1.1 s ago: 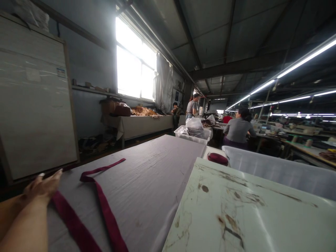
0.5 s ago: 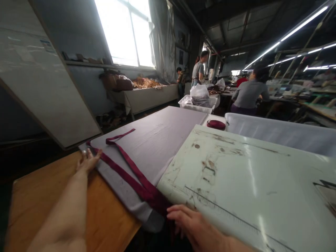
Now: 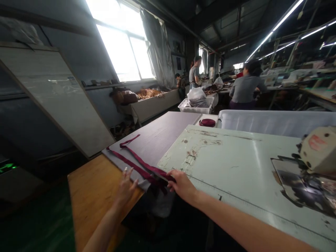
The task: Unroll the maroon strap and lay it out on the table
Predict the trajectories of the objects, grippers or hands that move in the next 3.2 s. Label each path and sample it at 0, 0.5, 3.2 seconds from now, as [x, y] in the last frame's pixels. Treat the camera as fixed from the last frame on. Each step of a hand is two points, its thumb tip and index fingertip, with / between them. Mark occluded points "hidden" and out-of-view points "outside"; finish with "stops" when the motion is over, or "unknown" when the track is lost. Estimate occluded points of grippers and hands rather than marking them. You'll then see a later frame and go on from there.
long maroon fabric strap: [152, 176] [150, 167] [179, 122]
left hand: [137, 177]/[133, 168] [154, 195]/[160, 191] [159, 118]/[157, 118]
right hand: [169, 182]/[165, 176] [192, 168]/[187, 168] [203, 125]/[201, 126]

